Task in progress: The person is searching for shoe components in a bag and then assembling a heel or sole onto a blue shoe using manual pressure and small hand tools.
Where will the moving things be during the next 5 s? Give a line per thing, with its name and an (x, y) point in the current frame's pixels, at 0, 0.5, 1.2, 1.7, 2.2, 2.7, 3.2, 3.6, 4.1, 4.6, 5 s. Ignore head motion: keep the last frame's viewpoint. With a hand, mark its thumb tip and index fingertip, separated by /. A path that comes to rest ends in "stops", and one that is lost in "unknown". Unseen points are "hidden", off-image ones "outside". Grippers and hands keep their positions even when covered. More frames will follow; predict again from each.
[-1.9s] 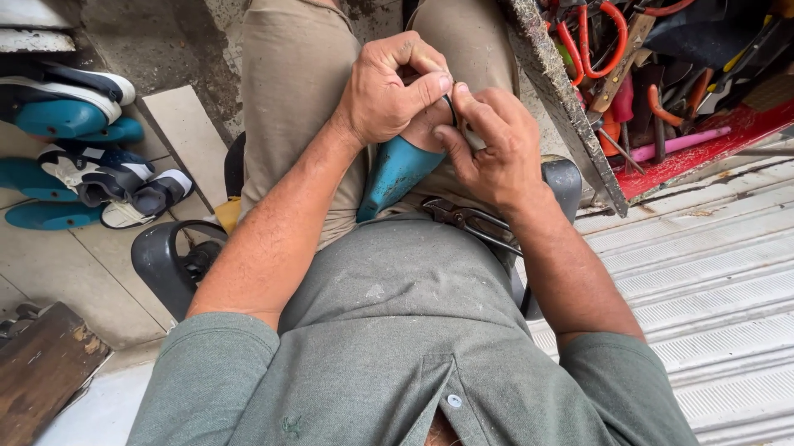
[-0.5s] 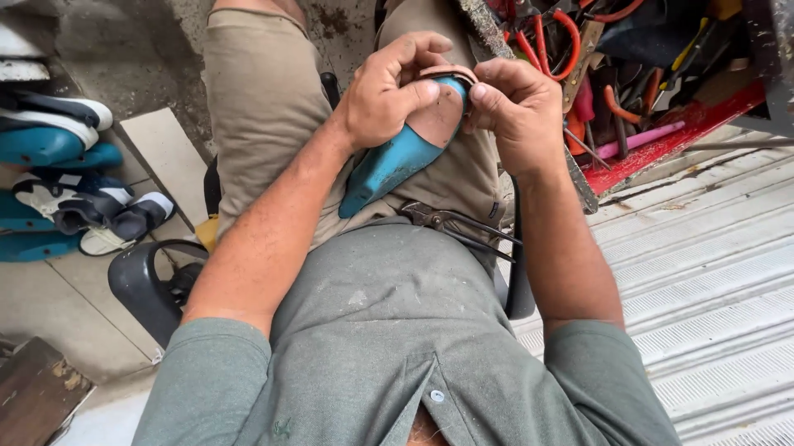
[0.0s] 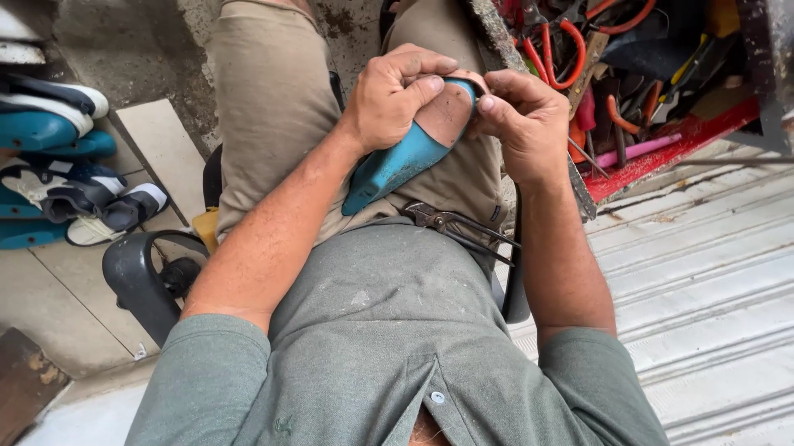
blue shoe last with brown sole piece: (414, 141) (412, 141) (411, 134) (418, 147) (426, 105) (417, 125) (420, 130) (418, 132) (417, 127) stops
curved tan leather strip: (469, 76) (493, 59) (455, 63) (461, 91) (515, 94) (520, 117) (561, 96) (532, 120) (519, 126) (514, 123) (536, 116)
left hand: (439, 80)/(453, 65) (450, 74)/(459, 67) (422, 71)/(430, 56) (442, 189)/(416, 89) (408, 153)/(461, 65) (468, 147)/(483, 77) (473, 146)/(492, 99) (478, 151)/(483, 107) (483, 157)/(483, 105) (493, 159)/(513, 88) (493, 157)/(506, 99)
right hand: (480, 100)/(486, 83) (507, 86)/(517, 73) (465, 90)/(470, 71) (464, 139)/(469, 86) (491, 147)/(522, 99) (495, 160)/(529, 122) (541, 125)/(564, 93) (518, 150)/(538, 118) (502, 156)/(523, 131) (511, 146)/(523, 123) (535, 136)/(554, 115)

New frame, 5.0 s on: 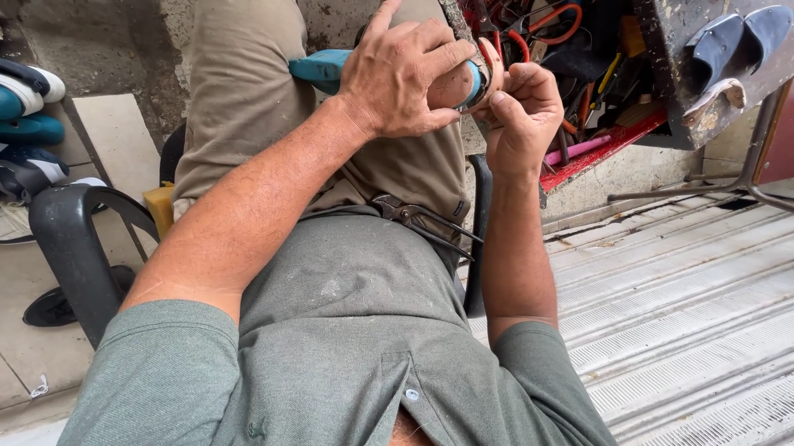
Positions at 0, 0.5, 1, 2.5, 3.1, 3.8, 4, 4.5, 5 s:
curved tan leather strip: (496, 77) (512, 83) (485, 83) (473, 71) (471, 70) (478, 79) (497, 77) (491, 77) (483, 80)
left hand: (459, 113)/(471, 50) (455, 119)/(466, 52) (465, 120)/(473, 53) (459, 102)/(460, 47) (453, 112)/(459, 53) (449, 117)/(460, 45) (457, 139)/(466, 51) (447, 126)/(474, 60) (444, 122)/(468, 45)
right hand: (496, 95)/(511, 77) (516, 100)/(529, 70) (489, 98)/(491, 75) (468, 81)/(479, 76) (466, 73)/(475, 72) (473, 94)/(488, 76) (492, 90)/(503, 77) (486, 85)/(495, 66) (471, 100)/(492, 81)

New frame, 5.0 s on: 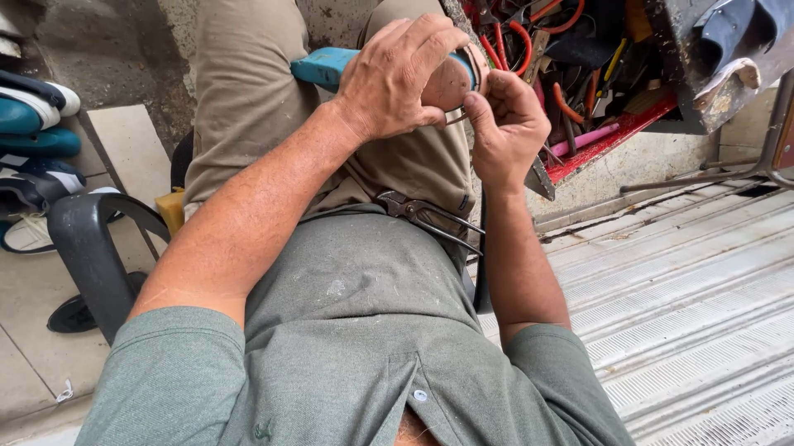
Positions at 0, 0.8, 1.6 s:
right hand: (469, 94)/(489, 74) (472, 95)/(488, 76) (462, 96)/(472, 66)

